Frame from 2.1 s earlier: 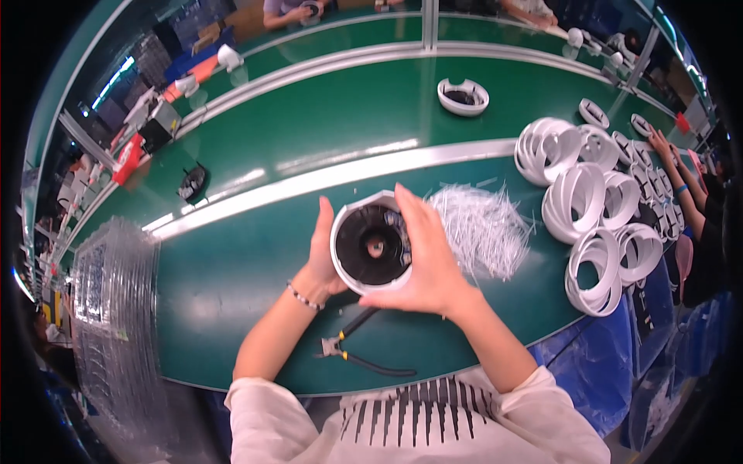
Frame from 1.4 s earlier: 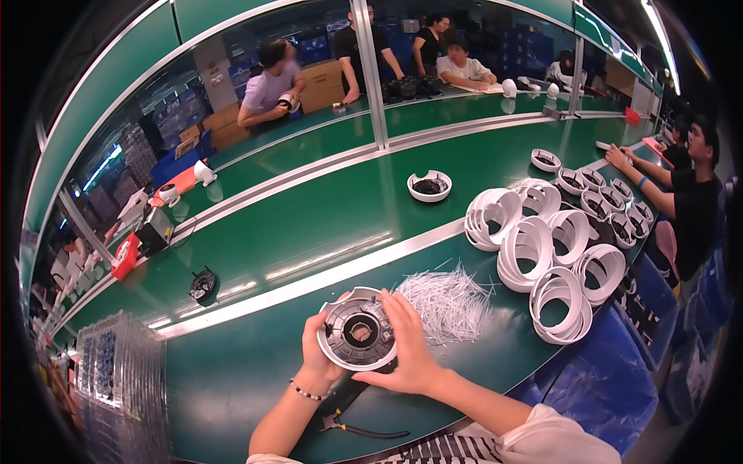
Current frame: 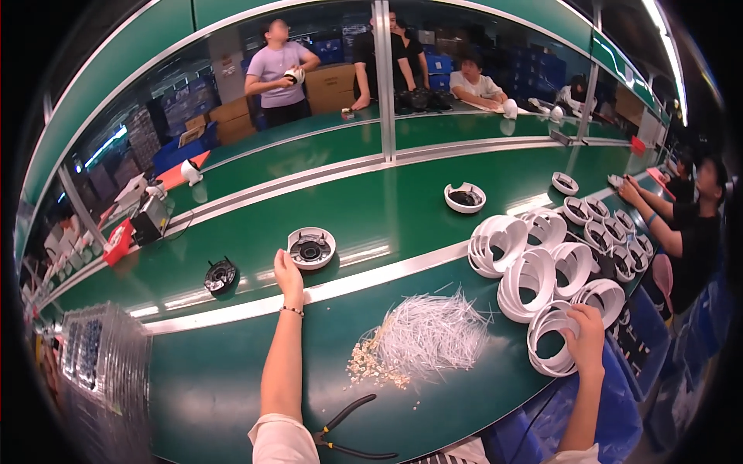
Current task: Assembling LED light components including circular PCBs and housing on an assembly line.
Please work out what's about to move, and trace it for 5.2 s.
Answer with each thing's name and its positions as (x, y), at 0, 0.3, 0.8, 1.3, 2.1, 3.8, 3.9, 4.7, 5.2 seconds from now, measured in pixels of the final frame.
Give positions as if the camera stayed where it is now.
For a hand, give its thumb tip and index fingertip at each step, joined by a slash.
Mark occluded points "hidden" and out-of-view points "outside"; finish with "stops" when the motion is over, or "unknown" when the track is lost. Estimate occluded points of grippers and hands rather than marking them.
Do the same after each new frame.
white plastic housing ring: (558, 336) (560, 334) (528, 306) (411, 314) (383, 327) hidden hidden (394, 316) (416, 296)
black round base with circuit board: (221, 276) (221, 276) (221, 276) (221, 276) (221, 276) (221, 276) (221, 276) (221, 276) (352, 242)
white plastic housing ring: hidden hidden (556, 369) (556, 369) (561, 363) (506, 364) stops
left hand: (284, 252)/(281, 248) (282, 254)/(279, 244) (283, 257)/(278, 244) (353, 305)/(341, 261) (362, 334)/(349, 279) unknown
right hand: (565, 333)/(570, 314) (567, 315)/(571, 296) (571, 301)/(574, 280) (437, 303)/(437, 288) (539, 392)/(545, 388) (446, 422)/(470, 398) (441, 428)/(466, 403) (379, 362)/(417, 274) (391, 339)/(447, 271)

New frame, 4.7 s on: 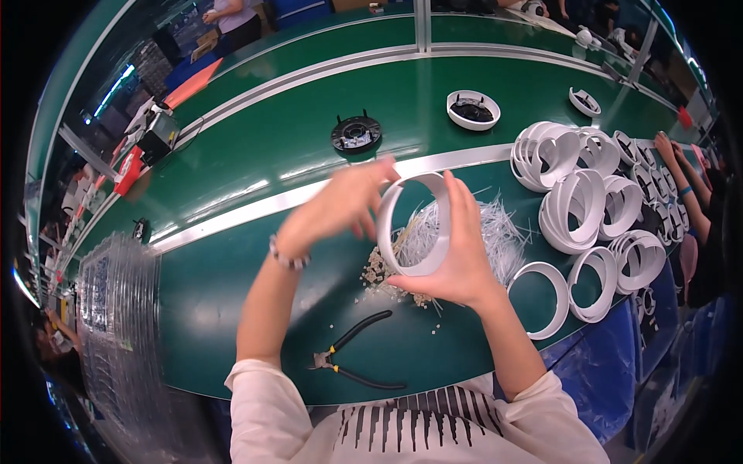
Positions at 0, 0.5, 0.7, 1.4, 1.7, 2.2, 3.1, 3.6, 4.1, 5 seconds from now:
white plastic housing ring: (414, 225) (445, 190) (489, 182) (410, 234) (411, 235) (390, 224) (336, 236) stops
black round base with circuit board: (356, 135) (370, 133) (404, 141) (398, 232) (403, 232) (392, 224) (337, 231) stops
left hand: (376, 153)/(383, 170) (354, 124)/(342, 113) (384, 151)/(378, 135) (358, 186)/(403, 189) (346, 179)/(418, 188) (374, 216)/(413, 189) (262, 135)/(258, 136) unknown
right hand: (391, 279)/(446, 172) (408, 253)/(485, 173) (438, 222)/(497, 175) (375, 289)/(445, 183) (378, 284)/(440, 189) (375, 273)/(440, 184) (373, 289)/(379, 240) (369, 290)/(366, 254) (382, 282)/(374, 250) (442, 359)/(443, 349)

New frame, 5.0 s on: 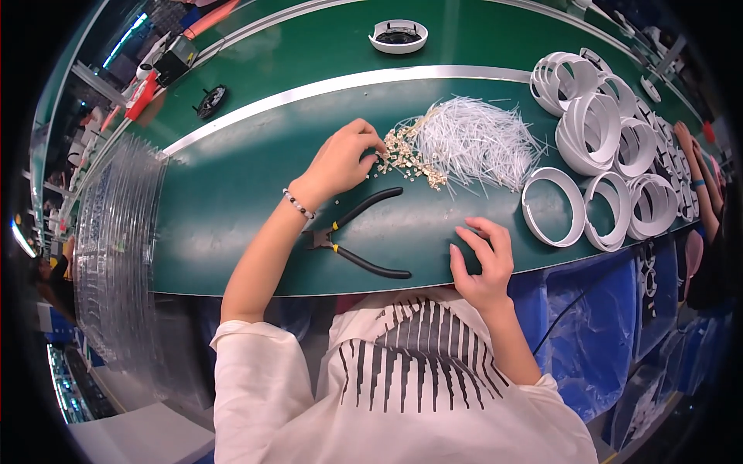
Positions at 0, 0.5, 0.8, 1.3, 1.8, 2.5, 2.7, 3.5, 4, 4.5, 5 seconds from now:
white plastic housing ring: (554, 208) (554, 208) (554, 208) (554, 208) (554, 208) (554, 208) (554, 208) (555, 201) (465, 143) (329, 181) (329, 96)
black round base with circuit board: (211, 101) (211, 101) (211, 101) (211, 101) (211, 101) (211, 101) (211, 101) (300, 79) (272, 141) (272, 139) (299, 123)
left hand: (371, 157)/(378, 151) (371, 145)/(370, 142) (399, 138)/(396, 138) (275, 177)/(269, 165) unknown
right hand: (456, 249)/(459, 233) (450, 238)/(453, 221) (475, 234)/(477, 217) (448, 224)/(456, 200) (281, 260)/(233, 224) (339, 369)/(335, 336) (381, 331)/(381, 315) (530, 246)/(561, 218) (448, 212)/(457, 196) (334, 244)/(327, 168) (321, 167)/(370, 79)

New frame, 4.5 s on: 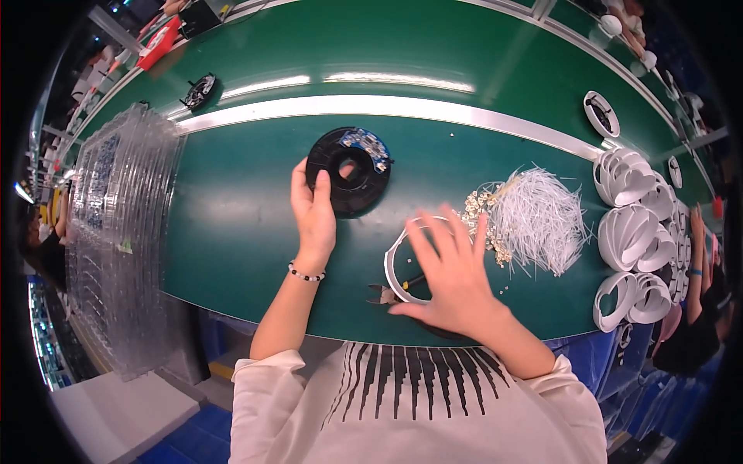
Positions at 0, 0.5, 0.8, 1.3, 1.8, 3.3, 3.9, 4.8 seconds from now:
white plastic housing ring: (425, 261) (457, 187) (426, 207) (410, 210) (407, 212) (550, 87) stops
black round base with circuit board: (348, 172) (406, 195) (420, 211) (410, 207) (412, 214) (549, 87) stops
white plastic housing ring: (615, 300) (615, 300) (615, 300) (615, 300) (615, 300) hidden (424, 265) (474, 173)
black round base with circuit board: (200, 92) (200, 92) (200, 92) (200, 92) (200, 92) (312, 72) (349, 127) (416, 179)
left hand: (323, 169)/(323, 153) (381, 183)/(390, 172) (358, 176)/(420, 175) (360, 174)/(415, 168) (357, 182)/(416, 174) (281, 62)/(271, 58) (312, 126)/(311, 113) (408, 198)/(398, 157)
right hand: (401, 304)/(414, 231) (418, 242)/(490, 152) (400, 249)/(471, 156) (389, 262)/(440, 163) (395, 258)/(449, 161) (611, 252)/(616, 249) (455, 255)/(457, 215) (447, 229)/(511, 139)

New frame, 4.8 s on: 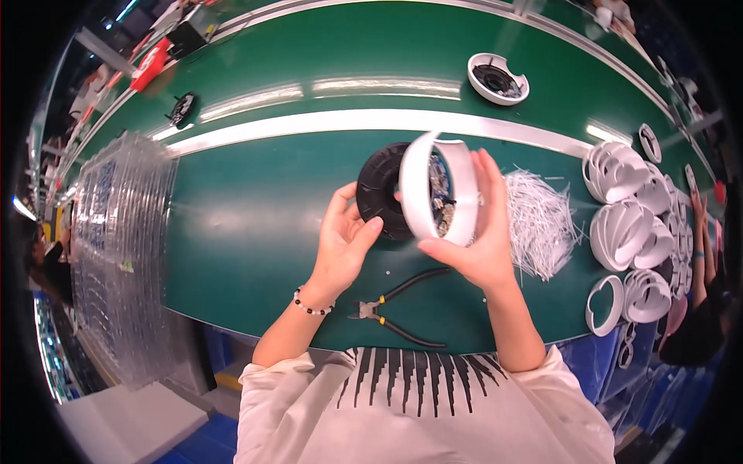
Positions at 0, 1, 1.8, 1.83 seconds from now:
white plastic housing ring: (440, 191) (407, 252) (350, 75) (351, 71)
black round base with circuit board: (401, 191) (419, 252) (343, 76) (343, 72)
left hand: (379, 219)/(368, 178) (323, 190)/(416, 198) (327, 65)/(337, 68) (320, 57)/(331, 61)
right hand: (413, 250)/(481, 151) (413, 307)/(425, 191) (575, 300)/(606, 285) (583, 306)/(609, 295)

